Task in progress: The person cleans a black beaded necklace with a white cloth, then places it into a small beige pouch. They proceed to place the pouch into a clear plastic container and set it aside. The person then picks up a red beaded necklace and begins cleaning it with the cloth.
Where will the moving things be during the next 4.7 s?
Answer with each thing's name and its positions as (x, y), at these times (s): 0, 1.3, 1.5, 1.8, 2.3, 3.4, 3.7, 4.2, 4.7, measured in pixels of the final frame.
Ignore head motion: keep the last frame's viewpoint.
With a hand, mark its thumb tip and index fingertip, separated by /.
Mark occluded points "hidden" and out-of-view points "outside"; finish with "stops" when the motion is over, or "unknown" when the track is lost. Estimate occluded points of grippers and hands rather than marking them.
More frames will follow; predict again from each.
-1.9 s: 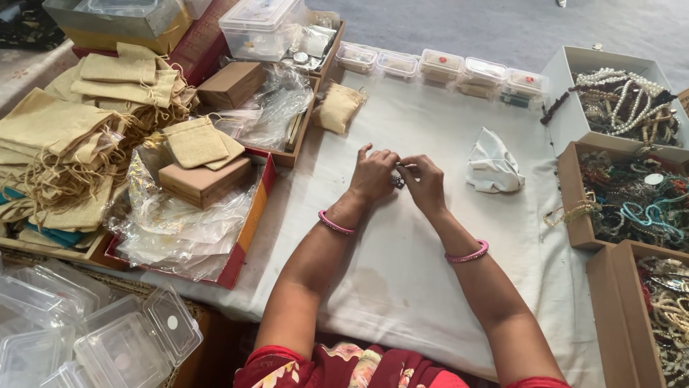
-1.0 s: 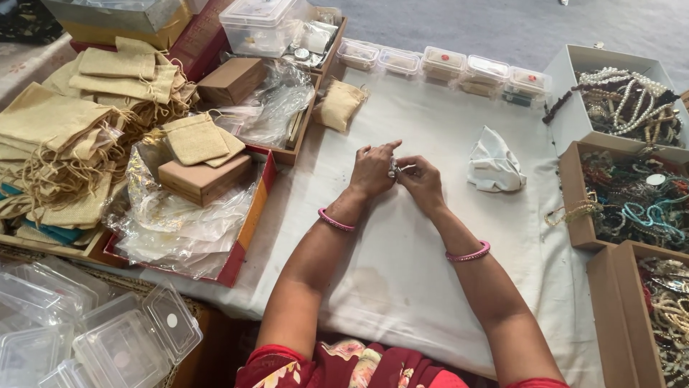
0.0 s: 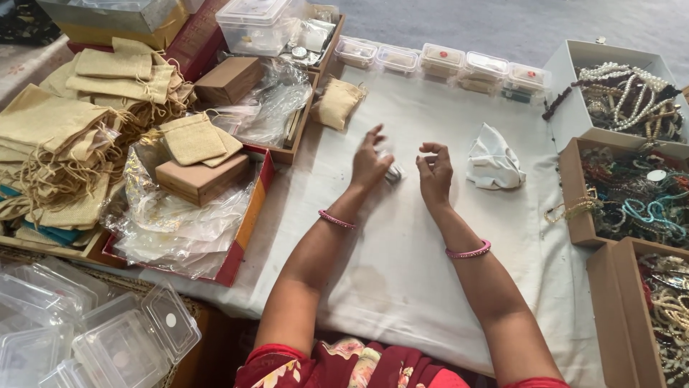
small dark beaded necklace bundle: (394, 174) (379, 174) (378, 174) (378, 174) (379, 172) (405, 153) (402, 157) (396, 168) (401, 175)
small beige drawstring pouch: (113, 64) (113, 64) (113, 64) (108, 70) (261, 41) (373, 137) stops
left hand: (390, 156)/(381, 125) (215, 79)/(191, 62) (183, 88)/(144, 62) (191, 95)/(152, 62) (298, 68)/(277, 53) (383, 151)/(377, 149) (390, 154)/(384, 152) (393, 155)/(388, 154) (396, 155)/(396, 149)
right hand: (418, 158)/(424, 148) (375, 192)/(378, 161) (375, 193)/(377, 162) (375, 193)/(377, 164) (376, 190)/(378, 164) (413, 159)/(416, 146) (405, 161)/(412, 159) (399, 167)/(398, 161) (403, 168)/(398, 161)

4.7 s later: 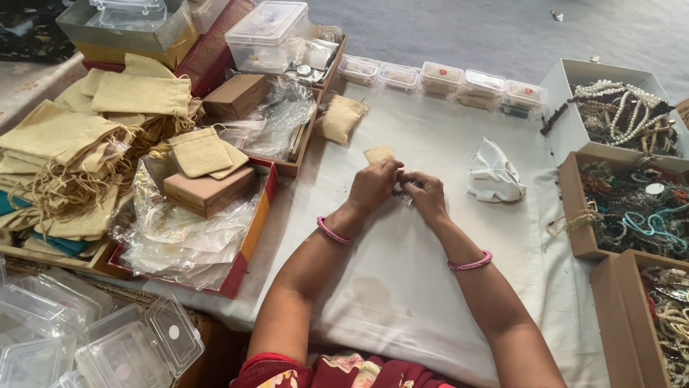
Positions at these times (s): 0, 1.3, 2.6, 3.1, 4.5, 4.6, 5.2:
small beige drawstring pouch: (379, 156) (399, 156) (389, 158) (388, 159) (372, 151) (378, 157) (381, 168)
crumpled white cloth: (494, 175) (494, 175) (494, 175) (494, 175) (381, 160) (382, 164) (390, 160)
left hand: (397, 170)/(398, 164) (390, 175)/(388, 163) (386, 167)/(384, 150) (388, 167)/(387, 157) (376, 153)/(369, 154) (376, 157)/(370, 150) (385, 171)/(382, 160)
right hand: (404, 183)/(399, 175) (401, 184)/(400, 176) (393, 173)/(397, 162) (398, 172)/(397, 160) (391, 180)/(384, 172) (397, 180)/(393, 175) (392, 175)/(386, 165)

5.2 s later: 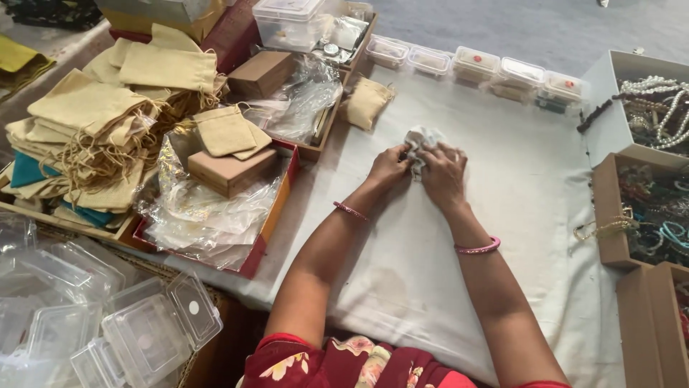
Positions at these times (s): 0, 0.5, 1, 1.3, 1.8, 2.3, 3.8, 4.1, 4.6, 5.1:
small beige drawstring pouch: (410, 154) (412, 165) (419, 162) (433, 164) (422, 154) (413, 150) (418, 156) (417, 157) (417, 157) (409, 168)
crumpled white cloth: (422, 147) (424, 146) (437, 160) (487, 149) (482, 145) (413, 169) (475, 122) (418, 152) (454, 154) (422, 144)
left hand: (413, 158)/(410, 147) (400, 131)/(416, 152) (402, 132)/(412, 147) (416, 177)/(423, 157) (415, 149)/(412, 147) (404, 146)/(397, 154) (408, 150)/(408, 157) (403, 143)/(405, 157) (402, 155)/(405, 149) (404, 159)/(404, 152)
right hand: (422, 163)/(416, 152) (437, 156)/(426, 143) (464, 165)/(454, 162) (506, 151)/(504, 148) (489, 147)/(493, 148) (419, 186)/(407, 178) (462, 151)/(472, 134) (423, 177)/(413, 162) (462, 161)/(457, 157) (420, 161)/(423, 151)

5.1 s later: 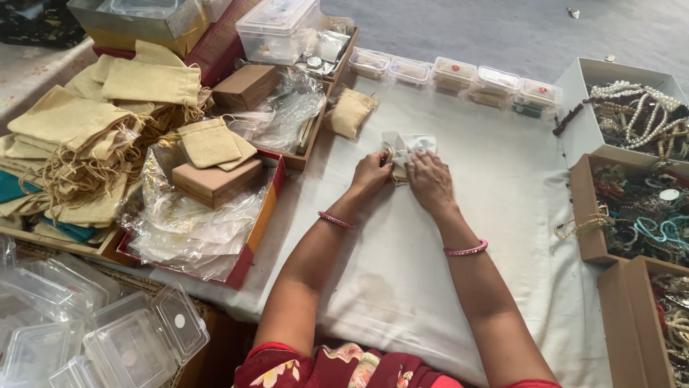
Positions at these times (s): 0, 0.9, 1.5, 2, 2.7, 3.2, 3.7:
crumpled white cloth: (409, 148) (419, 146) (403, 145) (427, 134) (427, 159) (405, 149) (413, 148)
left hand: (392, 163)/(392, 156) (388, 159)/(392, 153) (388, 159)/(391, 153) (388, 159)/(392, 151) (390, 158)/(390, 149) (390, 161)/(388, 152) (393, 145)/(391, 155)
right hand: (407, 164)/(411, 154) (422, 164)/(418, 154) (400, 167)/(401, 153) (430, 158)/(429, 144) (436, 166)/(433, 165) (401, 166)/(403, 155) (419, 157)/(420, 148)

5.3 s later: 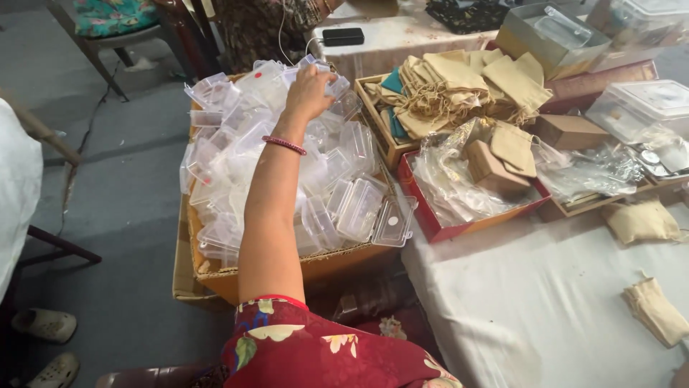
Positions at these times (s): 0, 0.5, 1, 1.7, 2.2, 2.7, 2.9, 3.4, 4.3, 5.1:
small beige drawstring pouch: (657, 310) (652, 305) (659, 303) outside outside (652, 283) (649, 284) (645, 308) (684, 311) (673, 317)
small clear plastic container: (323, 78) (306, 59) (421, 131) (627, 262) (626, 257) stops
left hand: (336, 103)/(334, 78) (313, 82)/(318, 69) (604, 106)/(608, 93) (604, 283)/(622, 260) (596, 280)/(624, 278) (585, 292)/(618, 289) (590, 312)/(607, 301) (586, 307)/(589, 305) (580, 332)/(601, 319) (610, 310)/(613, 302)

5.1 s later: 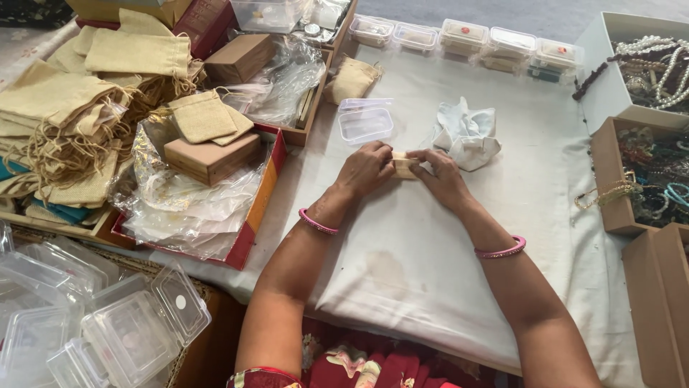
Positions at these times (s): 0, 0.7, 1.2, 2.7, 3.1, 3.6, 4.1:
small beige drawstring pouch: (405, 166) (410, 173) (409, 172) (407, 150) (410, 150) hidden hidden
small clear plastic container: (365, 121) (365, 121) (365, 121) (413, 144) (414, 146) stops
left hand: (392, 163)/(388, 156) (402, 172)/(396, 165) (408, 175)/(396, 167) (401, 167)/(402, 159) (400, 164)/(399, 159) (406, 177)/(403, 140) (405, 174)/(404, 139)
right hand: (412, 167)/(409, 156) (411, 179)/(418, 176) (412, 170)/(415, 167) (420, 164)/(416, 157) (420, 165)/(433, 130) (419, 175)/(413, 158) (424, 170)/(418, 152)

